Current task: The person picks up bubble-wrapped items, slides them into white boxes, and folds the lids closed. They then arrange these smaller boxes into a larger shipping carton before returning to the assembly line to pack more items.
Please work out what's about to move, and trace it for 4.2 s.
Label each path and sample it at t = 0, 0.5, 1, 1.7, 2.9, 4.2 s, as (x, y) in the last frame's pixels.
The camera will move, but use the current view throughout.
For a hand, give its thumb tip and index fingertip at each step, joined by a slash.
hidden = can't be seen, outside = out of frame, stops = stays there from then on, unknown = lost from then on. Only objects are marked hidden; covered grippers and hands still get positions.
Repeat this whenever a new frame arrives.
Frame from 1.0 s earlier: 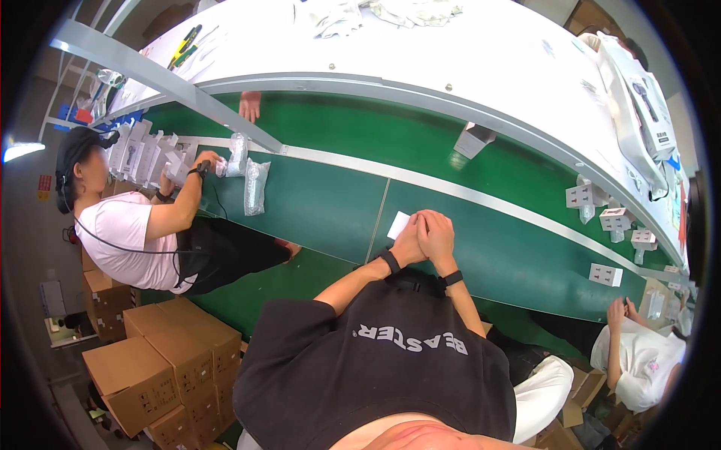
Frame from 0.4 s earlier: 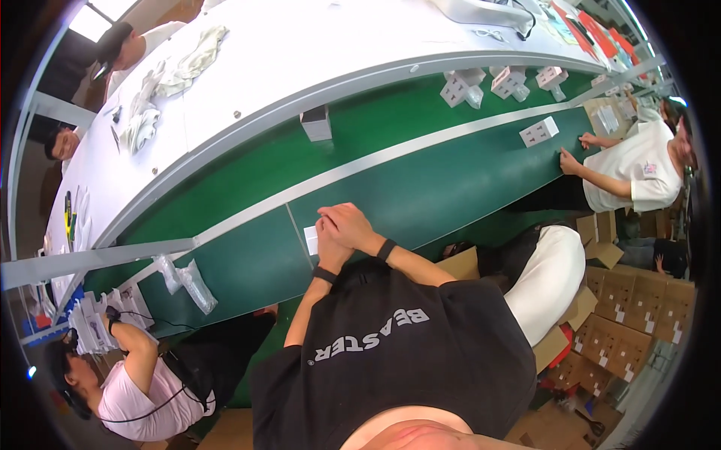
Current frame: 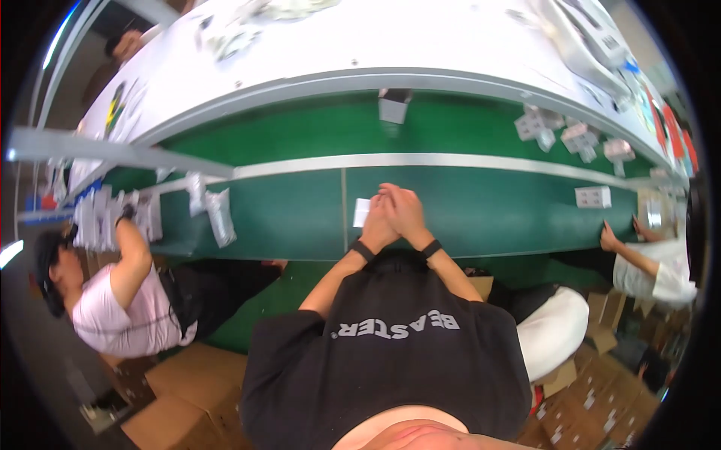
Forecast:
bubble-wrapped item: (220, 217) (220, 217) (230, 212) (320, 187) (482, 199) (348, 262)
white box with open lid: (393, 106) (393, 106) (393, 106) (393, 106) (290, 194) (334, 232)
left hand: (407, 219)/(406, 200) (265, 204)/(245, 198) (249, 225)/(237, 230) (319, 244)/(322, 232) (287, 205)/(307, 205) (357, 254)/(348, 231)
right hand: (388, 196)/(386, 185) (428, 225)/(435, 204) (373, 241)/(372, 215) (319, 207)/(328, 191) (483, 212)/(477, 206) (363, 281)/(352, 237)

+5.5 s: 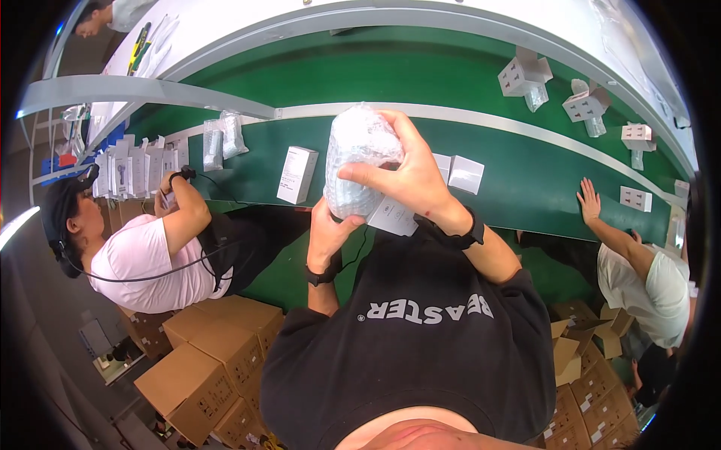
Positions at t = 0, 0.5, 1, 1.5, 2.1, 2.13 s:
bubble-wrapped item: (358, 161) (388, 160) (409, 169) (373, 196) (341, 201) (342, 198)
white box with open lid: (366, 211) (388, 218) (401, 220) (368, 212) (329, 199) (329, 197)
small bagged accessory: (356, 141) (356, 141) (356, 141) (356, 141) (335, 146) (338, 146)
left hand: (366, 219)/(349, 183) (381, 222)/(364, 188) (380, 211)/(375, 186) (354, 214)/(349, 192) (335, 214)/(326, 202) (335, 212)/(326, 200)
right hand: (345, 173)/(362, 114) (379, 168)/(383, 122) (403, 169)/(415, 122) (391, 215)/(393, 166) (351, 146)/(352, 137) (348, 143)/(348, 137)

